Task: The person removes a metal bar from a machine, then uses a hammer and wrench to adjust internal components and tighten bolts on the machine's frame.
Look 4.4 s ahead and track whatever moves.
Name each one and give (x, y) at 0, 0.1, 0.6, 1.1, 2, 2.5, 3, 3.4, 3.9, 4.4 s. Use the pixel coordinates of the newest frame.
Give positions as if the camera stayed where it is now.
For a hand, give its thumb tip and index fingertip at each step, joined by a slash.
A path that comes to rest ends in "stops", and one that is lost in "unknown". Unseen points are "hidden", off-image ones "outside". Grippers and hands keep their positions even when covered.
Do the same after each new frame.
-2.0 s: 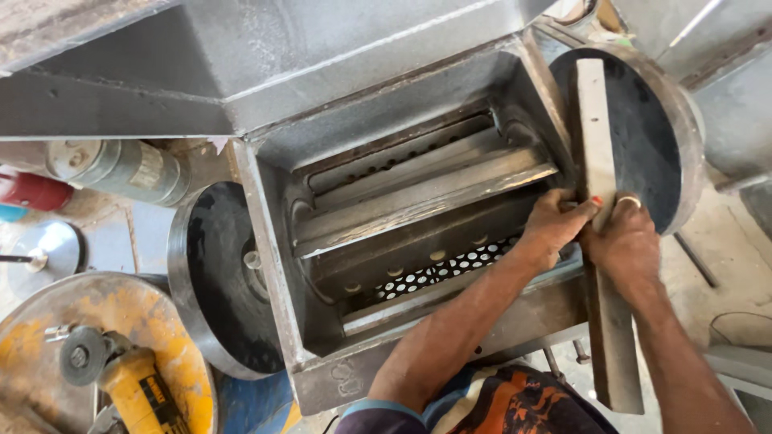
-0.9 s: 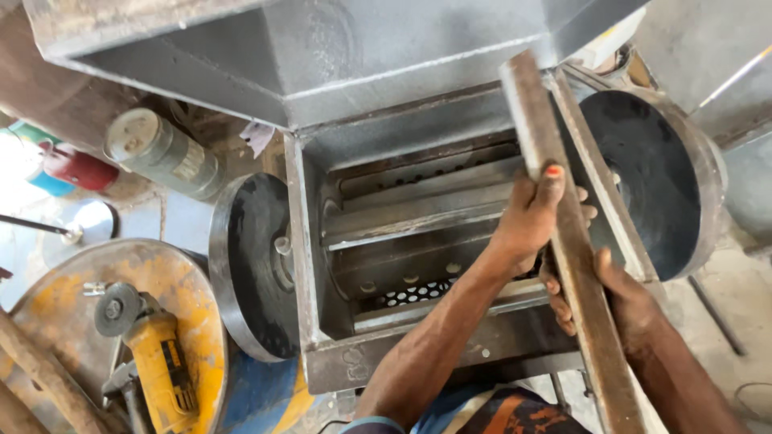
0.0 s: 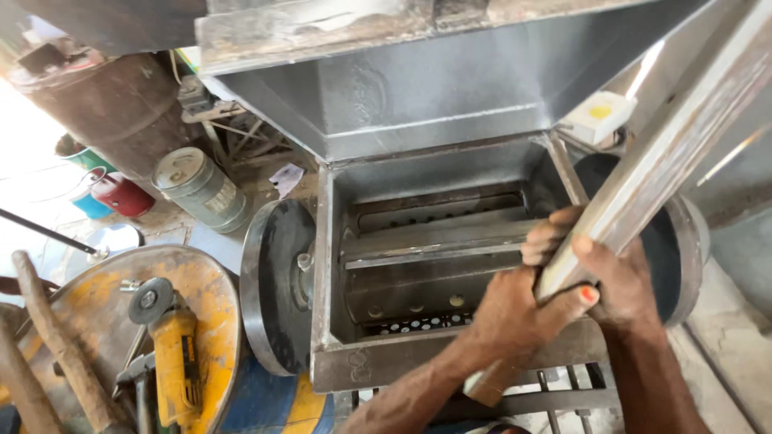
long flat steel bar with holes: (621, 203) (610, 193) (569, 170) (481, 276) (464, 309) (470, 332) (471, 334) (474, 336) stops
left hand: (589, 294)/(559, 279) (578, 276)/(548, 271) (512, 268)/(484, 249) (456, 304)/(437, 270) (450, 327)/(434, 310) (456, 352)/(444, 335) (456, 350)/(442, 338) (456, 350)/(442, 338) (452, 347)/(443, 338) (448, 342)/(449, 337)
right hand: (575, 240)/(555, 209) (575, 214)/(561, 185) (564, 234)/(559, 167) (503, 294)/(508, 259) (498, 323)/(492, 305) (505, 335)/(499, 326) (495, 344)/(493, 331) (500, 343)/(497, 334) (508, 340)/(507, 334) (511, 334)/(504, 325)

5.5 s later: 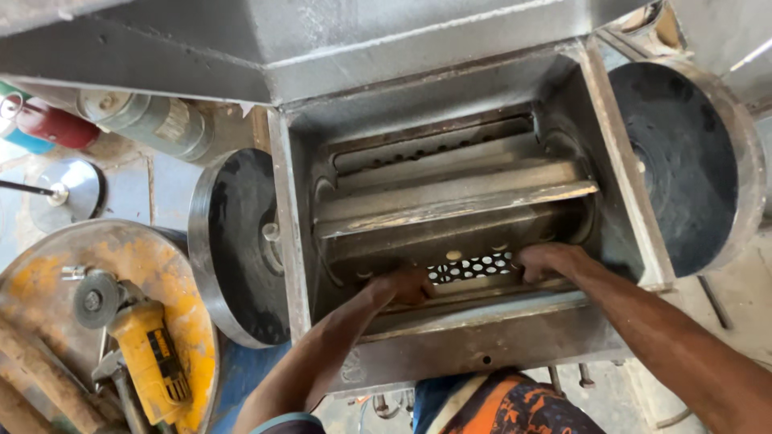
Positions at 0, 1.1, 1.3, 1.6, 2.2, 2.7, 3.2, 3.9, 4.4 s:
long flat steel bar with holes: (476, 289) (458, 299) (448, 302) (438, 305) (462, 296) (471, 292) (475, 310) stops
left hand: (415, 299)/(416, 294) (416, 307)/(417, 303) (407, 306)/(408, 303) (399, 300)/(400, 296) (399, 308)/(401, 304) (416, 304)/(418, 299) (460, 285)/(460, 275) (223, 377)/(219, 369) outside
right hand: (533, 281)/(525, 277) (487, 299)/(475, 297) (474, 304)/(464, 303) (446, 300)/(435, 303) (548, 287)/(554, 289) (537, 285)/(535, 287) (489, 281)/(480, 279) (226, 383)/(219, 368) (162, 431)/(167, 411)

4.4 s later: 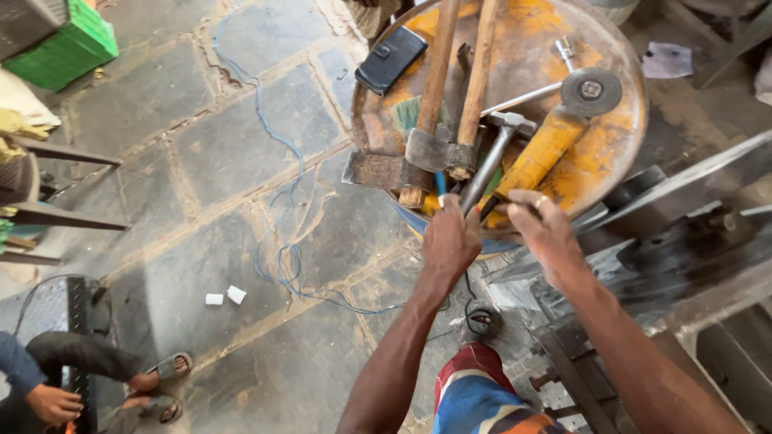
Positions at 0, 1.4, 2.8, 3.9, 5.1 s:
small hammer with steel handle: (489, 163) outside hidden hidden hidden
left hand: (473, 208)/(458, 206) (719, 362)/(733, 360) outside outside outside
right hand: (513, 210)/(508, 200) outside (670, 370)/(654, 357) (657, 382)/(642, 372) (684, 429)/(674, 429)

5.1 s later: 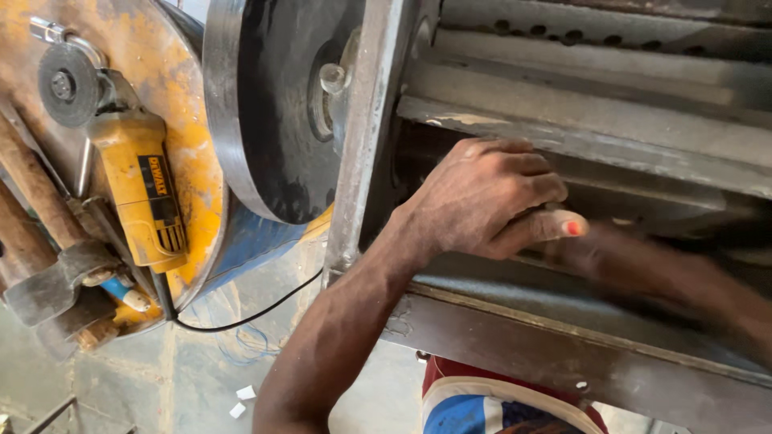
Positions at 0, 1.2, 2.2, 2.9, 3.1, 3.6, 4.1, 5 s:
small hammer with steel handle: hidden (598, 220) (600, 245) (718, 215) (668, 237) (673, 229) (654, 260) (624, 235)
steel rotor with blades: (591, 151) (623, 151) (620, 132) (668, 120) (665, 118) (652, 110) (650, 121) (619, 139)
left hand: (568, 234)/(548, 196) (530, 137)/(548, 120) (533, 126)/(555, 106) (545, 115)/(569, 88) (538, 109)/(568, 83) (542, 104)/(564, 79) (537, 112)/(561, 87) (521, 122)/(555, 80)
right hand: (559, 255)/(560, 251) (625, 257)/(611, 226) (635, 273)/(622, 247) (736, 263)/(750, 228) (691, 271)/(696, 267) (714, 273)/(723, 259) (690, 286)/(691, 250) (670, 271)/(656, 239)

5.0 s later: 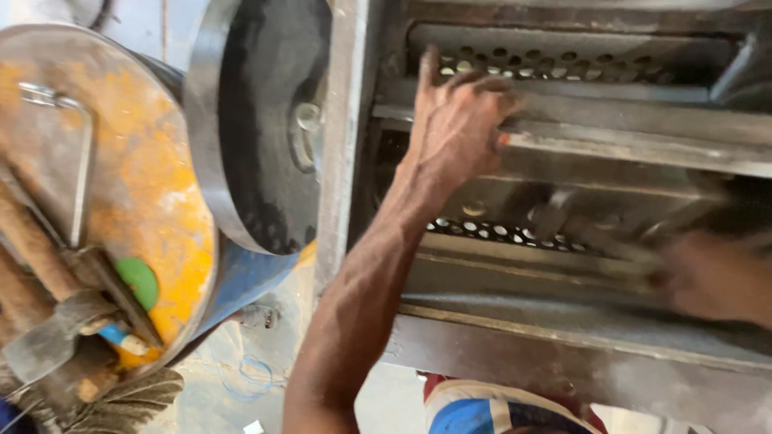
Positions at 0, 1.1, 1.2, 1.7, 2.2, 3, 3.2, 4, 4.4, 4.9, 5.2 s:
small hammer with steel handle: (607, 242) (677, 243) (687, 242) (617, 310) (509, 296) hidden hidden (479, 337) (493, 346) stops
steel rotor with blades: (573, 147) (639, 169) (654, 197) (478, 356) stops
left hand: (488, 139)/(513, 100) (516, 135)/(527, 73) (511, 159)/(522, 98) (631, 340)/(611, 299) (530, 357)/(514, 288) (498, 347)/(506, 275) (506, 310)/(513, 278) (501, 347)/(485, 290) (513, 355)/(500, 295) (522, 347)/(509, 289) (523, 345)/(504, 288)
right hand: (655, 275)/(637, 244) (708, 297)/(719, 267) (705, 299)/(725, 273) (596, 322)/(607, 330) (522, 286)/(529, 276) (479, 293)/(491, 263) (463, 300)/(477, 264) (503, 375)/(511, 341) (507, 392)/(525, 343) (506, 398)/(522, 352) (508, 402)/(521, 354)

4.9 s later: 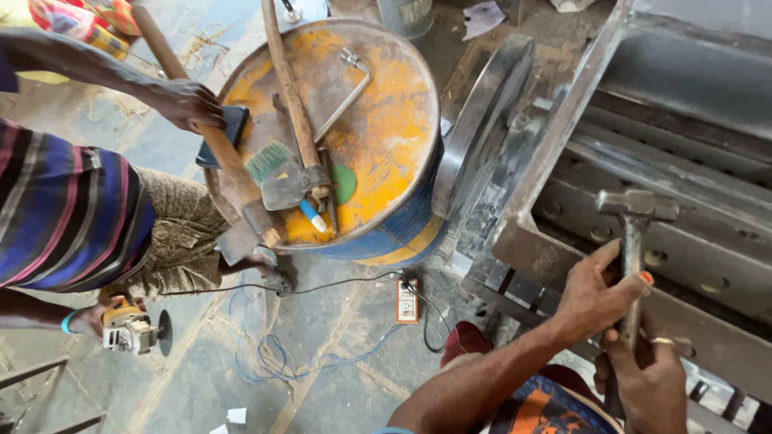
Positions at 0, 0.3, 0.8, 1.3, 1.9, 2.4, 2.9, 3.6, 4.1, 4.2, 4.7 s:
small hammer with steel handle: (632, 265) (632, 267) (623, 260) (516, 212) (422, 172) (398, 157) (402, 157) (404, 167) stops
left hand: (645, 283)/(636, 254) (647, 280)/(633, 250) (635, 274)/(625, 245) (525, 222)/(522, 197) (429, 174)/(428, 167) (407, 173)/(401, 165) (414, 184)/(412, 175) (528, 212)/(532, 196) (558, 242)/(569, 227) (561, 269)/(570, 256) (556, 285)/(543, 285)
right hand: (611, 330)/(624, 312) (611, 333)/(622, 313) (600, 332)/(616, 307) (525, 300)/(529, 279) (431, 215)/(435, 219) (409, 184)/(425, 183) (438, 212)/(451, 200) (539, 233)/(544, 211) (615, 264)/(615, 252) (636, 294)/(636, 284) (526, 357)/(522, 351)

